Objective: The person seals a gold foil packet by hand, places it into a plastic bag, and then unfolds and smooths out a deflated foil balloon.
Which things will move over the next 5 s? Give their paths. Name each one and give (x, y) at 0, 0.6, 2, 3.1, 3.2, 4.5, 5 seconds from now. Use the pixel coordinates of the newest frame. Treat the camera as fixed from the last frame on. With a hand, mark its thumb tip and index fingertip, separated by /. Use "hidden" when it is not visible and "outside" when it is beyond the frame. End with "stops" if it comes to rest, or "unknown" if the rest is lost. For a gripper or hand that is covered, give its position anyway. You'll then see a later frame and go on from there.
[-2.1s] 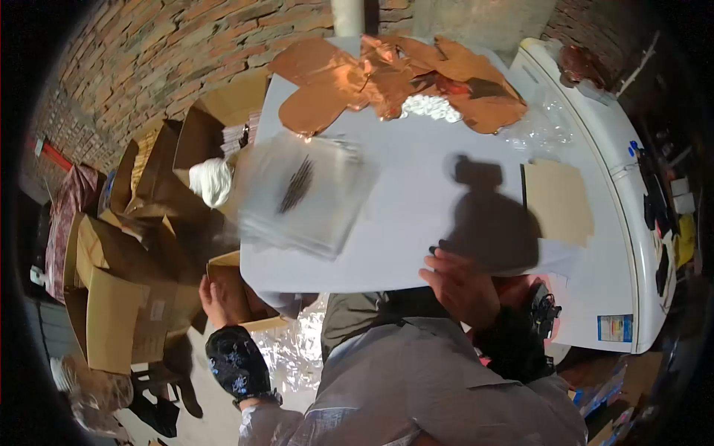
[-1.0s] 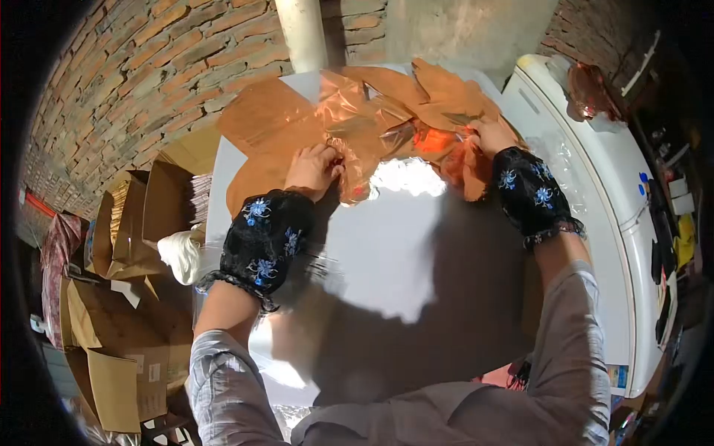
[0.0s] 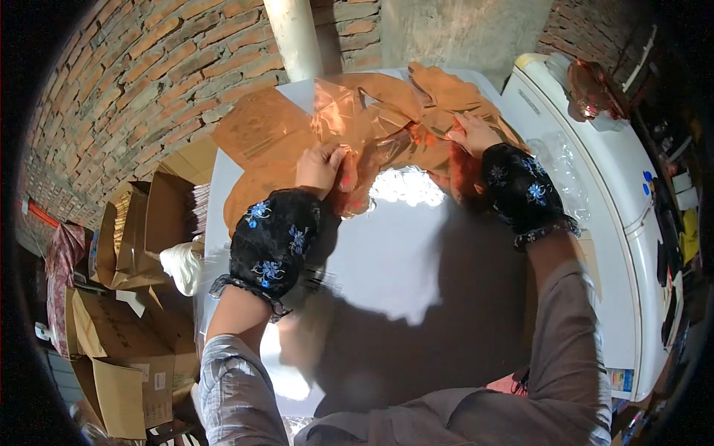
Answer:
copper foil letter A balloon: (390, 128) (369, 122) (327, 154) (432, 380) (431, 385) (375, 385) (375, 385)
left hand: (341, 151)/(342, 151) (330, 115)/(327, 111) (196, 172)/(225, 168) (353, 400)/(353, 385) (351, 397)/(358, 377) (276, 221)/(269, 217) (277, 223)/(272, 216)
right hand: (449, 135)/(458, 113) (401, 107)/(401, 102) (440, 132)/(403, 123) (558, 332)/(538, 327) (555, 351)/(560, 334) (462, 350)/(468, 322) (451, 350)/(454, 328)

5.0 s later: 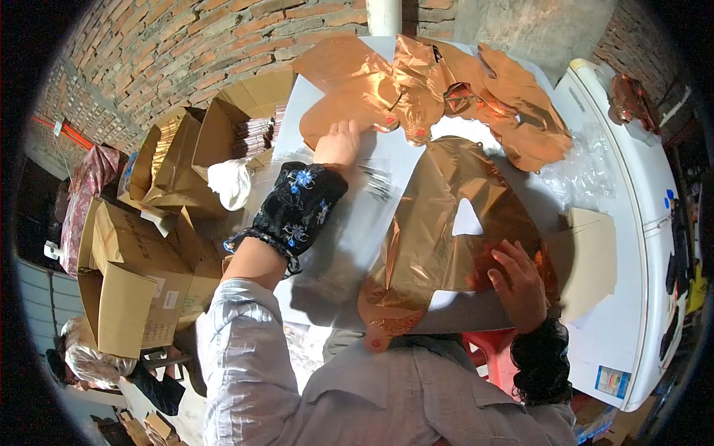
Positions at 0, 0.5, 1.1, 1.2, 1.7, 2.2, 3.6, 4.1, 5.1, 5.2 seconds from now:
copper foil balloon with red valve: (341, 89) (343, 89) (342, 86) (343, 85) (344, 84) (347, 99) (282, 20) outside outside outside
left hand: (352, 140)/(349, 133) (350, 131)/(357, 125) (354, 138)/(350, 132) (353, 136)/(348, 132) (353, 124)/(345, 117) (336, 97)/(332, 91) outside (168, 29)/(162, 32) unknown

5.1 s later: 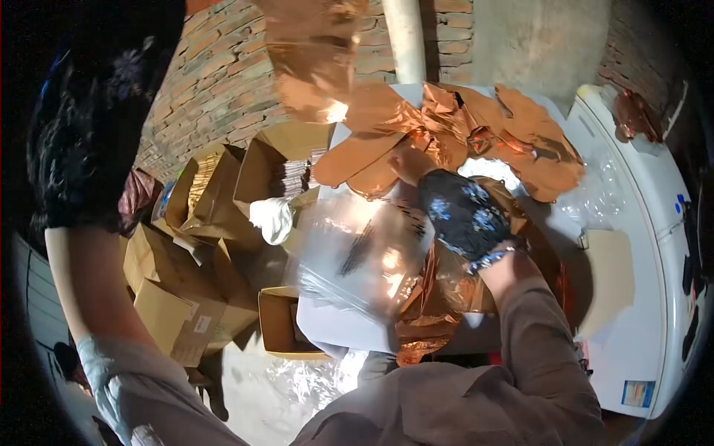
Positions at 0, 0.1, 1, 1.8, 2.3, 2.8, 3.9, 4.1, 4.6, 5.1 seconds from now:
copper foil balloon with red valve: (312, 50) (322, 50) (477, 281) (466, 287) (452, 299) (409, 278) (160, 243) (161, 224) (333, 171) (496, 285)
left hand: outside outside (416, 341)/(428, 328) (434, 317)/(424, 314) (394, 247)/(395, 252) (326, 198)/(332, 200) (105, 255)/(98, 241) (113, 230)/(104, 208) (258, 12)/outside (463, 369)/(489, 349)
right hand: (383, 169)/(386, 163) (390, 134)/(372, 163) (507, 210)/(481, 219) (494, 225)/(485, 229) (505, 277)/(492, 262) (463, 250)/(453, 255) (417, 113)/(421, 113) (410, 114)/(416, 109) (420, 215)/(379, 263) (586, 204)/(524, 205)

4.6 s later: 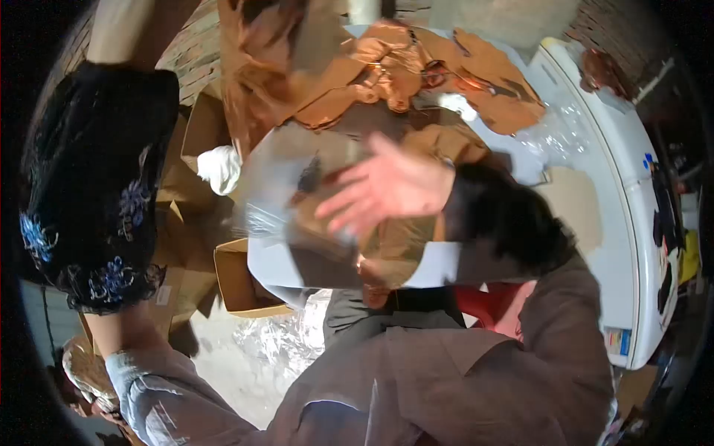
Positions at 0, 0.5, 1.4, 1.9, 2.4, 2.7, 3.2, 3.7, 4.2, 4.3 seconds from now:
copper foil balloon with red valve: (273, 67) (461, 189) (450, 189) (436, 223) (432, 212) (432, 213) stops
right hand: (369, 126)/(327, 184) (550, 122)/(483, 119) (480, 98)/(464, 92) (482, 196)/(484, 209) (471, 180)/(477, 191) (473, 183)/(483, 189) (472, 190)/(486, 191) (473, 191)/(482, 184) (469, 199)/(475, 186) (471, 195)/(476, 184)

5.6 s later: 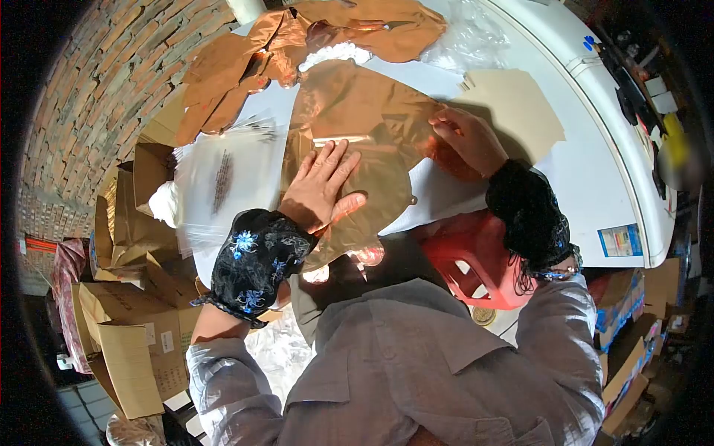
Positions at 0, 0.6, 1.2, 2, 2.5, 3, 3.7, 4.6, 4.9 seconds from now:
copper foil letter A balloon: (407, 123) (407, 123) (407, 123) (410, 140) (414, 139) (417, 138) stops
left hand: (362, 201)/(354, 153) (369, 200)/(357, 154) (374, 199)/(362, 155) (358, 216)/(357, 171) unknown
right hand: (439, 127)/(436, 122) (438, 128)/(435, 125) (426, 166)/(422, 144) (423, 190)/(420, 170) (427, 186)/(424, 168) (431, 179)/(428, 167) (444, 176)/(435, 163) stops

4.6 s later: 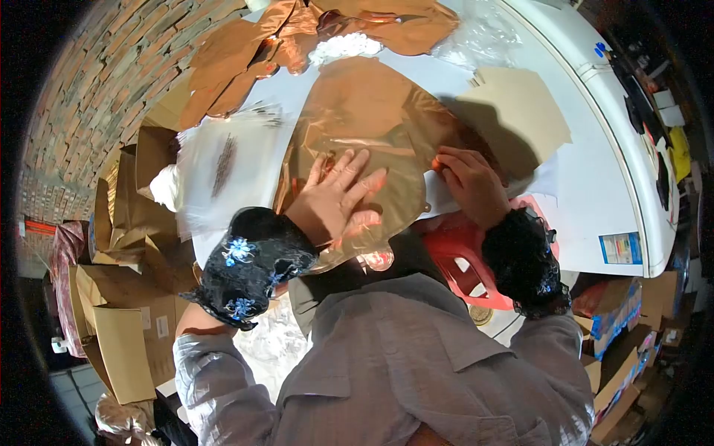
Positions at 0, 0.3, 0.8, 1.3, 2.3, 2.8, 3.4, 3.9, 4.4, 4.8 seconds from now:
copper foil letter balloon: (409, 20) (409, 20) (409, 20) (402, 13) (398, 8) (399, 13) (403, 12) (402, 1) (413, 4) outside
left hand: (378, 219)/(381, 170) (263, 150)/(254, 107) (229, 183)/(217, 148) (239, 207)/(226, 173) (240, 208)/(230, 174) (367, 49)/(366, 51) (347, 49)/(353, 50) (375, 40)/(383, 43) (402, 31)/(401, 38) (425, 29)/(407, 37)
right hand: (445, 169)/(443, 158) (449, 168)/(443, 157) (439, 45)/(440, 36) (407, 36)/(411, 38) (404, 16)/(414, 16) (407, 17)/(413, 18) (413, 53)/(408, 48) (404, 31)/(413, 22) outside unknown

